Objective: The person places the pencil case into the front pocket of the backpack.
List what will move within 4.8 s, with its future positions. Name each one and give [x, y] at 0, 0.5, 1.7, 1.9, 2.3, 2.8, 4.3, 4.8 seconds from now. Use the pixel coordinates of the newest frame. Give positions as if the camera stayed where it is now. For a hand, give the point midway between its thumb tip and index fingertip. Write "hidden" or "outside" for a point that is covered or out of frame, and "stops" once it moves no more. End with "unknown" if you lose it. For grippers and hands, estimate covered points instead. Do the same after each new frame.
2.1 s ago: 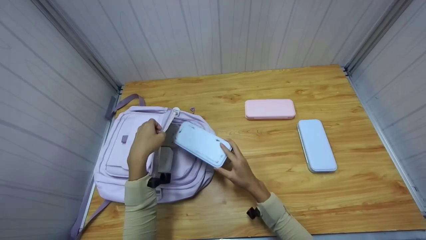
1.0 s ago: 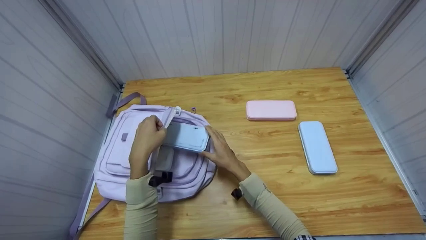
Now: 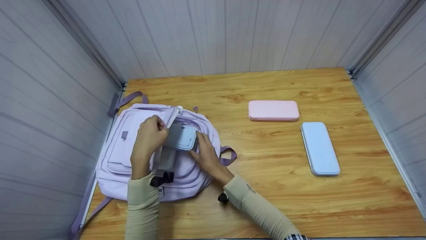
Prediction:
right hand: [191, 139] [198, 136] [183, 132] [182, 133] [179, 134] [188, 132] [260, 129] [290, 134]

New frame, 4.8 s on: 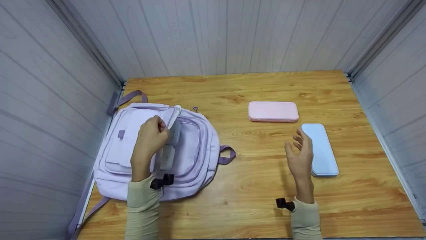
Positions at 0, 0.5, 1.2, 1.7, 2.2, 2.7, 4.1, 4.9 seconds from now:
plain light blue pencil case: [321, 149] [321, 149] [318, 148] [319, 149] [319, 149] [319, 149] [302, 137] [277, 135]
right hand: [290, 135] [304, 145] [318, 158] [321, 162] [322, 162] [323, 163] [307, 153] [287, 150]

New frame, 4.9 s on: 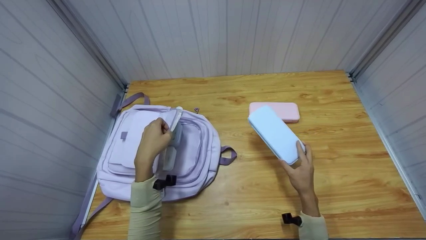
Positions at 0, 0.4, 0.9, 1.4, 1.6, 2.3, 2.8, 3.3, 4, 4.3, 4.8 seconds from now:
plain light blue pencil case: [276, 135] [261, 134] [234, 143] [216, 152] [207, 155] [188, 162] [184, 161] [180, 160] stops
right hand: [287, 150] [273, 149] [250, 154] [232, 159] [224, 161] [201, 165] [194, 164] [184, 161] [183, 161] [187, 160] [191, 160]

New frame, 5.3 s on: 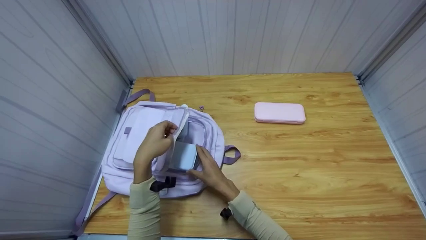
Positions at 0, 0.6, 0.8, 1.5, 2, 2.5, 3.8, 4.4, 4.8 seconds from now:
plain light blue pencil case: [183, 156] [181, 156] [179, 155] [176, 155] stops
right hand: [191, 156] [185, 155] [182, 154] [180, 155] [179, 156] [176, 160] [231, 127] [276, 118] [288, 113]

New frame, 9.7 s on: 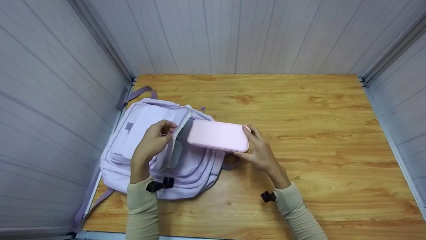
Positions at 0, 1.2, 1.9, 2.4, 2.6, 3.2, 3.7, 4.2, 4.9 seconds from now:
pink pencil case: [218, 136] [199, 140] [196, 140] [194, 141] [191, 140] [188, 139] [188, 139] hidden hidden
left hand: [172, 130] [176, 131] [177, 131] [177, 131] [178, 131] [179, 131] [179, 131] [181, 129] [184, 133]
right hand: [237, 138] [206, 142] [205, 141] [205, 143] [199, 141] [193, 139] [192, 146] [189, 142] [196, 140]

